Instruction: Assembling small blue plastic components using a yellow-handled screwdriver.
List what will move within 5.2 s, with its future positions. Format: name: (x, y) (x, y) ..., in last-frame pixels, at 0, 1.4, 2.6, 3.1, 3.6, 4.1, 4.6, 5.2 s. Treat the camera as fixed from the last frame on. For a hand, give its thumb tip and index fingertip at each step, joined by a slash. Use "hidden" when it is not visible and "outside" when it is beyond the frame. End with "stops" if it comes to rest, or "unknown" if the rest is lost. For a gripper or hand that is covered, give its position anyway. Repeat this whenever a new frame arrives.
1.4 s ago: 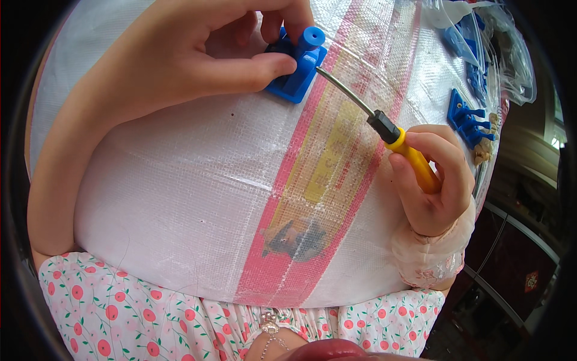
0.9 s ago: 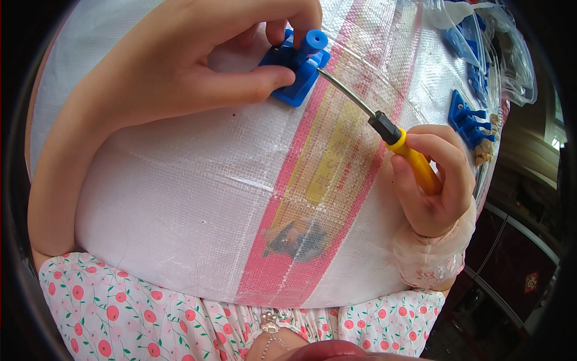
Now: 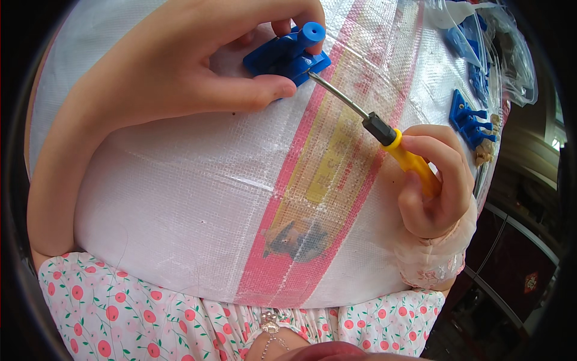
yellow-handled screwdriver: (385, 134) (381, 129) (385, 129) (371, 134) (369, 128) (366, 131) (365, 129) (361, 134)
blue plastic component with post: (290, 60) (288, 54) (284, 71) (276, 81) (281, 80) (276, 84) (266, 86) (259, 86)
left hand: (279, 95)/(302, 56) (296, 112)/(297, 55) (277, 120)/(275, 70) (268, 131)/(258, 75) (277, 116)/(273, 72) (268, 122)/(266, 81) (251, 122)/(253, 79) (253, 124)/(261, 79)
right hand: (408, 171)/(403, 136) (395, 162)/(394, 142) (389, 159)/(412, 141) (373, 156)/(392, 138) (368, 147)/(386, 129) (371, 151)/(383, 129) (380, 147)/(384, 133) (387, 154)/(386, 139)

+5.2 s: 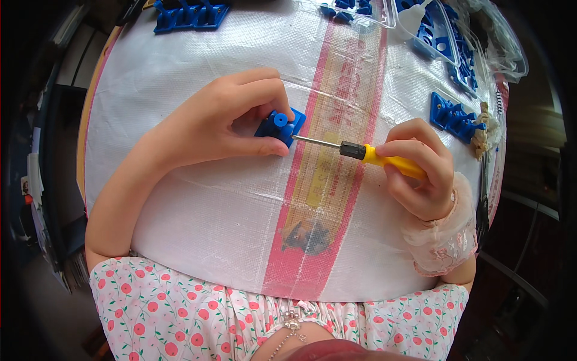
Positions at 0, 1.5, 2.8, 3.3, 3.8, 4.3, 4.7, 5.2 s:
yellow-handled screwdriver: (362, 153) (326, 141) (334, 103) (381, 130) (459, 119) (458, 141) (317, 118) (391, 106)
blue plastic component with post: (281, 126) (359, 107) (377, 83) (417, 108) (429, 104) stops
blue plastic component with post: (468, 130) (468, 130) (468, 130) (468, 130) (441, 135) (441, 156) (333, 139) (289, 105)
left hand: (278, 157)/(278, 123) (270, 122)/(315, 114) (260, 127)/(304, 122) (256, 130)/(302, 123) (258, 130)/(299, 122) (250, 131)/(297, 127) (264, 127)/(306, 104) (286, 139)/(310, 89)
right hand: (389, 166)/(380, 152) (346, 156)/(348, 125) (352, 124)/(357, 104) (397, 145)/(404, 132) (450, 128)/(455, 121) (441, 148)/(454, 140) (337, 145)/(347, 115) (394, 135)/(392, 114)

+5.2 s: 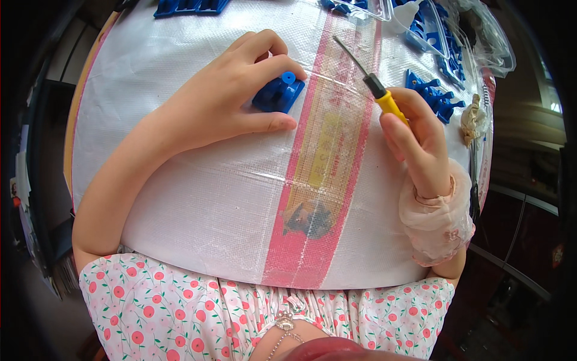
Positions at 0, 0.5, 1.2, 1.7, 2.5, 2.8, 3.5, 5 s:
yellow-handled screwdriver: (379, 92) (368, 121) (364, 130) (364, 128) (359, 127) (358, 129) (359, 141) (355, 139)
blue plastic component with post: (279, 94) (272, 105) (275, 107) (280, 108) (279, 107) (278, 108) (286, 109) (279, 110)
left hand: (281, 122)/(302, 78) (273, 119)/(287, 85) (272, 121)/(283, 94) (280, 134)/(279, 100) (272, 131)/(275, 102) (270, 131)/(275, 102) (278, 132)/(283, 105) (277, 134)/(283, 108)
right hand: (380, 119)/(380, 100) (384, 143)/(376, 119) (379, 148)/(375, 125) (381, 146)/(376, 124) (369, 146)/(370, 122) (366, 147)/(367, 124) (367, 154)/(379, 160) (377, 150)/(358, 120)

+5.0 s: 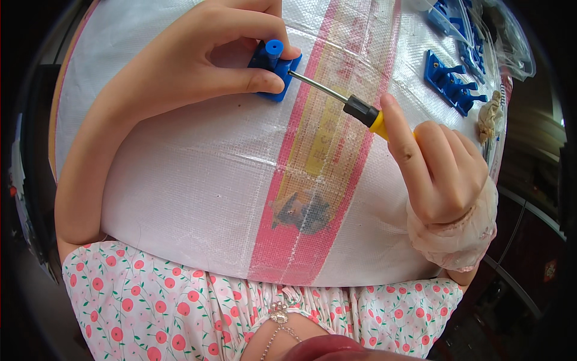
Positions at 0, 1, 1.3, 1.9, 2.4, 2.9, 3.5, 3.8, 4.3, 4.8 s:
yellow-handled screwdriver: (371, 116) (363, 120) (365, 116) (365, 115) (363, 121) (367, 114) (376, 104) (379, 102) (380, 107) (377, 101)
left hand: (270, 100)/(280, 68) (266, 107)/(275, 73) (262, 100)/(274, 68) (266, 100)/(280, 68) (274, 100)/(285, 69) (275, 97)/(285, 63) (271, 95)/(283, 62) (273, 96)/(287, 62) (276, 96)/(294, 58) (273, 93)/(291, 59)
right hand: (394, 132)/(379, 94) (378, 140)/(363, 99) (389, 140)/(376, 97) (383, 139)/(370, 111) (367, 144)/(368, 103) (388, 141)/(370, 102) (380, 129)/(376, 87) (389, 127)/(374, 96) (385, 130)/(381, 92) (389, 113)/(370, 92)

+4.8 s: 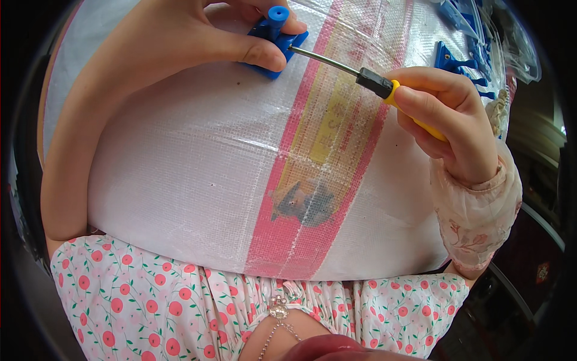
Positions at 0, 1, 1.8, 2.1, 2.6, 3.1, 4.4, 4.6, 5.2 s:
yellow-handled screwdriver: (383, 88) (387, 97) (366, 95) (377, 89) (380, 94) (382, 96) (387, 102) (389, 100) (391, 106)
blue plastic component with post: (277, 43) (286, 37) (273, 35) (283, 30) (276, 33) (280, 29) (294, 32) (296, 30) (300, 33)
left hand: (272, 75)/(292, 41) (276, 70)/(295, 35) (276, 63)/(290, 30) (278, 59)/(297, 24) (255, 67)/(307, 17) (270, 29)/(288, 17) (274, 67)/(309, 26) (292, 74)/(318, 31) (273, 65)/(311, 22)
right hand: (397, 99)/(376, 78) (394, 125)/(388, 74) (379, 121)/(373, 79) (395, 101)/(370, 79) (395, 128)/(384, 83) (400, 122)/(387, 86) (401, 127)/(397, 89) stops

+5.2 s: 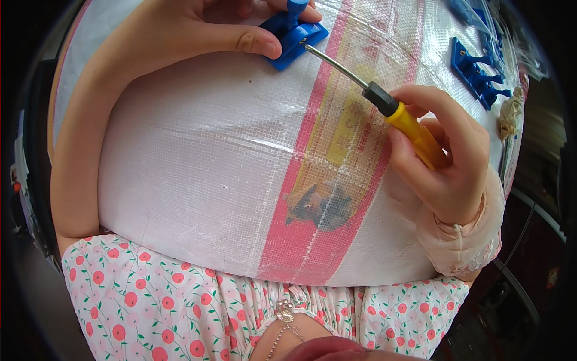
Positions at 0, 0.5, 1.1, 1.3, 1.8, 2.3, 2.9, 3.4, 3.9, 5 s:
yellow-handled screwdriver: (389, 106) (384, 105) (392, 106) (392, 107) (384, 96) (399, 113) (387, 100) (421, 127) (424, 110) (399, 104)
blue plastic component with post: (294, 37) (294, 36) (298, 44) (297, 46) (291, 49) (324, 52) (298, 47) (357, 53) (335, 36) (309, 44)
left hand: (268, 70)/(304, 25) (281, 68)/(312, 30) (294, 75)/(317, 38) (298, 73)/(315, 38) (291, 73)/(308, 42) (331, 87)/(349, 46) (310, 83)/(325, 44) (351, 85)/(373, 46) (328, 72)/(348, 26) (306, 81)/(323, 38)
right hand: (402, 127)/(395, 90) (391, 128)/(389, 95) (399, 132)/(389, 91) (401, 128)/(385, 87) (396, 100)/(368, 87) (397, 132)/(389, 102) (386, 108)/(370, 106) (431, 141)/(409, 113) (430, 133)/(422, 90) (407, 127)/(394, 84)

